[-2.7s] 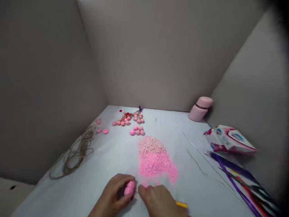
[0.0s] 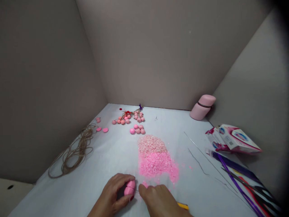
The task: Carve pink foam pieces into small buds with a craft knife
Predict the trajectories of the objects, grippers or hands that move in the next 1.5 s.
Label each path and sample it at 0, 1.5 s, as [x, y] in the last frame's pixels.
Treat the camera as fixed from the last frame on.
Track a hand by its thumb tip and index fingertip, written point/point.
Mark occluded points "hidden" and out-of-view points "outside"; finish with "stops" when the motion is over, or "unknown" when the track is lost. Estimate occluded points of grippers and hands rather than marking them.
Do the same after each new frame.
pink foam piece: [130, 188] [137, 188]
yellow craft knife: [182, 206] [192, 209]
right hand: [153, 203]/[144, 196] [157, 191]/[153, 194]

